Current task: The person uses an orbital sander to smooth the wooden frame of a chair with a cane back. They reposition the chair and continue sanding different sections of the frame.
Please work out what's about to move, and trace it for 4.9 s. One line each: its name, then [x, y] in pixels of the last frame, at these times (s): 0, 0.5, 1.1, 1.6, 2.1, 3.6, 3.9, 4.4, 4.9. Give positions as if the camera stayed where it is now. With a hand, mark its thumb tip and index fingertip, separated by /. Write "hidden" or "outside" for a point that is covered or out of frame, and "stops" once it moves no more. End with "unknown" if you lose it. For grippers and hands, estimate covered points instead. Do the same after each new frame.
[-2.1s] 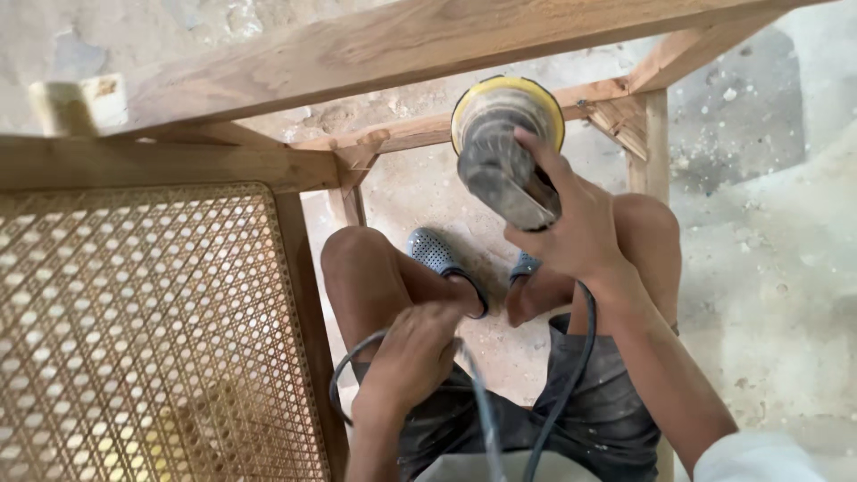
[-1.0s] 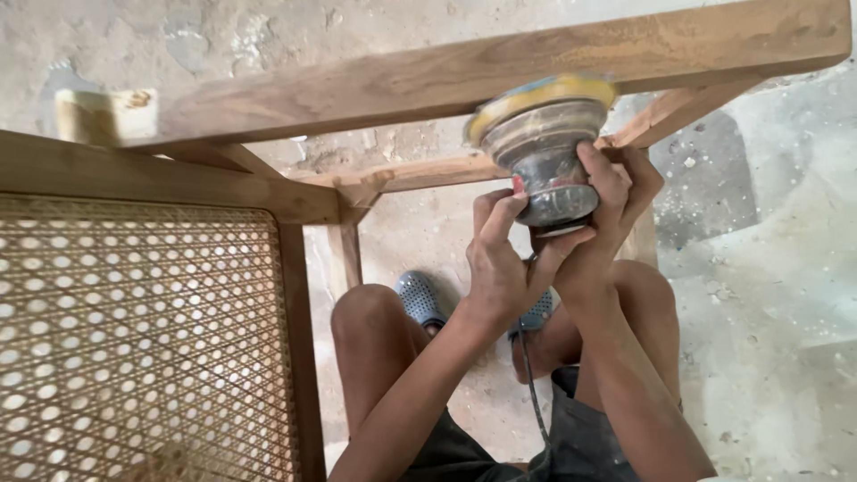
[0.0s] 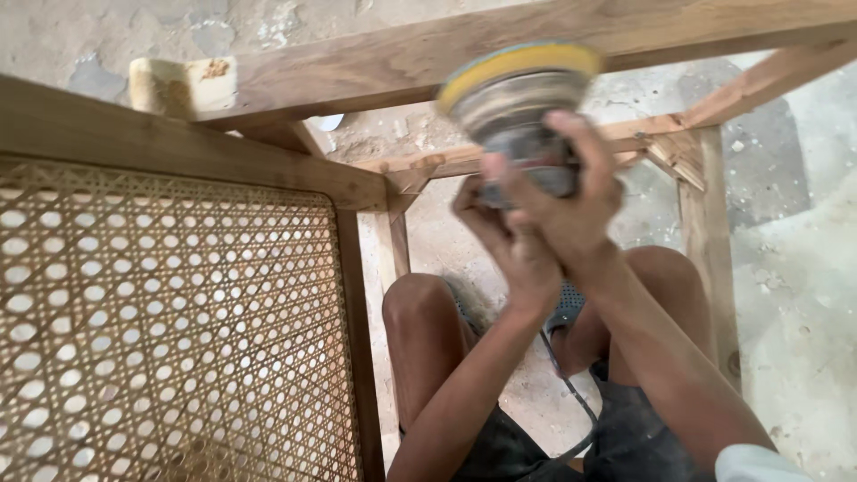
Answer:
orbital sander with yellow pad and air hose: [522, 123] [515, 123] [605, 116] [520, 123] [517, 140] [569, 145] [451, 158] [381, 158] [422, 153]
left hand: [522, 214]/[478, 178] [504, 225]/[475, 172] [614, 209]/[563, 175] [522, 222]/[498, 176] [527, 230]/[501, 186] [565, 228]/[541, 174] [486, 149]/[421, 184] [409, 145]/[399, 156] [445, 144]/[455, 148]
right hand: [485, 185]/[492, 159] [480, 168]/[491, 158] [573, 162]/[610, 144] [503, 197]/[512, 162] [501, 193]/[512, 172] [557, 216]/[567, 176] [424, 224]/[436, 196] [363, 228]/[362, 206] [413, 237]/[412, 200]

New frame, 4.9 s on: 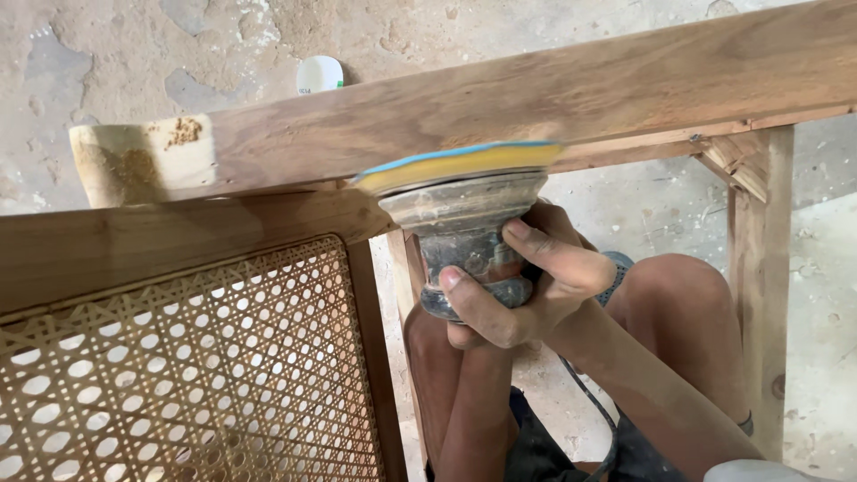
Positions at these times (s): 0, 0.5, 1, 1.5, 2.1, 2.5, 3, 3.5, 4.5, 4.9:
orbital sander with yellow pad and air hose: [466, 225] [600, 211] [696, 197] [585, 217] [566, 194] [493, 194] [549, 197] [662, 195] [847, 175] [738, 190]
left hand: [493, 206]/[515, 234] [625, 315]/[560, 210] [701, 308]/[615, 223] [631, 297]/[593, 191] [557, 304]/[573, 187] [520, 265]/[510, 193] [529, 305]/[550, 213] [649, 295]/[642, 200] outside/[780, 186] [758, 294]/[697, 185]
right hand: [455, 327]/[454, 286] [601, 245]/[618, 261] [721, 295]/[736, 239] [586, 273]/[606, 288] [537, 261]/[559, 229] [472, 275]/[474, 247] [512, 279]/[536, 241] [624, 263]/[678, 229] outside [735, 268]/[787, 205]

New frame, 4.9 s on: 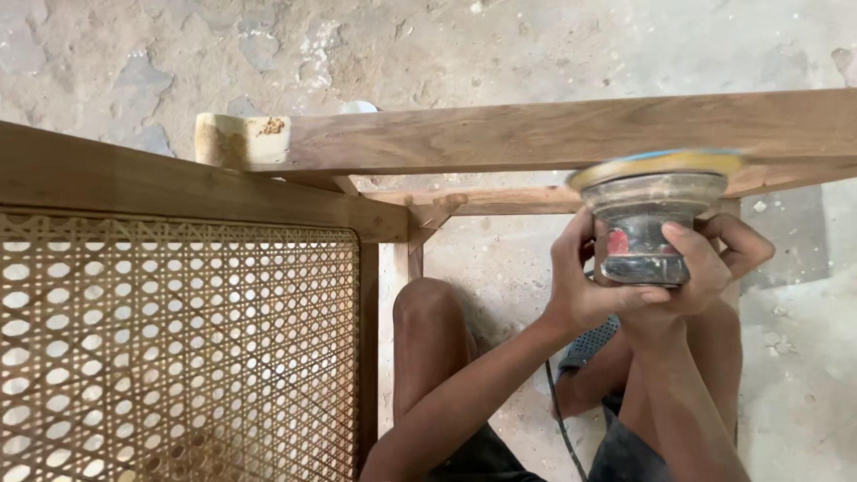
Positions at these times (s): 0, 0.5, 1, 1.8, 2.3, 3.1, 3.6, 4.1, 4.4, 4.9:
orbital sander with yellow pad and air hose: [648, 217] [548, 200] [437, 193] [487, 200] [548, 202] [463, 176] [470, 172] [515, 187] [542, 195] [452, 188]
left hand: [661, 296]/[630, 218] [536, 282]/[551, 218] [502, 204]/[478, 204] [494, 246]/[510, 200] [518, 278]/[566, 240] [451, 248]/[485, 200] [460, 236]/[493, 213] [510, 257]/[527, 219] [530, 257]/[499, 205] [435, 260]/[433, 219]
right hand: [640, 269]/[676, 227] [519, 258]/[553, 219] [393, 270]/[389, 221] [439, 261]/[443, 229] [536, 248]/[527, 228] [445, 229]/[429, 212] [467, 215]/[460, 199] [509, 223]/[505, 206] [532, 227]/[526, 214] [431, 247]/[426, 218]

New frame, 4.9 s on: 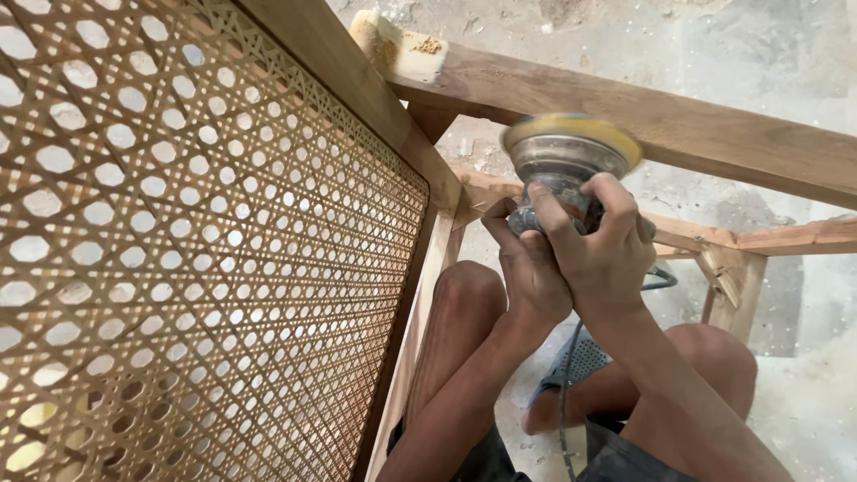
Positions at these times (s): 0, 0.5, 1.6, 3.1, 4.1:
orbital sander with yellow pad and air hose: [565, 170] [505, 161] [505, 164] [648, 206] [825, 253]
left hand: [532, 234]/[516, 200] [475, 220]/[494, 188] [455, 227]/[477, 188] [620, 268]/[603, 225] [827, 331]/[749, 270]
right hand: [526, 221]/[536, 190] [459, 214]/[472, 177] [463, 216]/[472, 180] [615, 237]/[638, 215] [845, 331]/outside

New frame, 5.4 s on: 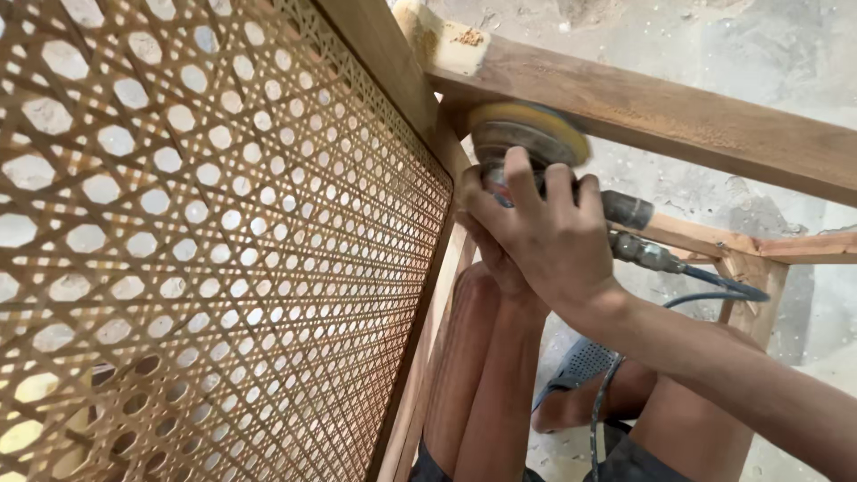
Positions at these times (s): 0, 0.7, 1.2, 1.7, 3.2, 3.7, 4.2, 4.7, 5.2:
orbital sander with yellow pad and air hose: [524, 158] [503, 114] [511, 135] [531, 144] [558, 144] [541, 147] [500, 132] [573, 157] [666, 197]
left hand: [470, 217]/[490, 174] [419, 190]/[467, 131] [430, 200]/[479, 141] [449, 202]/[515, 159] [481, 186]/[556, 167] [464, 196]/[535, 172] [422, 191]/[485, 145] [511, 226]/[548, 180] [636, 272]/[592, 201]
right hand: [477, 199]/[481, 168] [474, 151]/[458, 128] [476, 170]/[467, 144] [510, 188]/[492, 158] [531, 190]/[518, 153] [524, 195]/[503, 156] [489, 178]/[462, 144] [531, 204]/[561, 165] [620, 235]/[679, 229]

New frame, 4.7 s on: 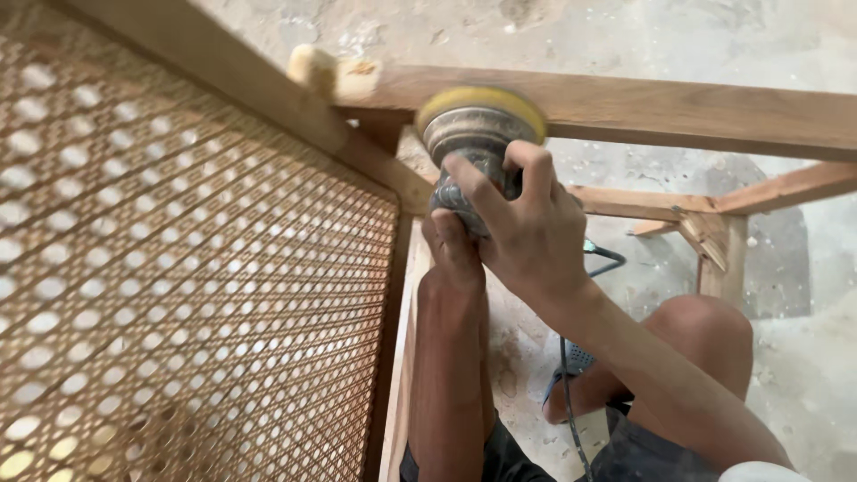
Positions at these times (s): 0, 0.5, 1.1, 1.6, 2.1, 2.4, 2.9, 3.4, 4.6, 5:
orbital sander with yellow pad and air hose: [477, 153] [575, 174] [746, 191] outside outside [837, 194] [588, 166] [465, 134] [546, 146] [559, 147]
left hand: [432, 224]/[475, 177] [555, 246]/[525, 188] [687, 247]/[663, 219] [694, 251]/[658, 225] [697, 282]/[662, 232] [704, 273]/[671, 224] [626, 255]/[574, 204] [512, 258]/[477, 207] [540, 215]/[498, 180] [589, 254]/[513, 195]
right hand: [447, 202]/[455, 163] [538, 215]/[575, 200] [696, 207]/[761, 229] [829, 200]/outside [832, 205]/outside [765, 196]/[835, 224] [544, 186]/[541, 195] [422, 188]/[412, 180] [493, 194]/[492, 191] [504, 199]/[505, 188]

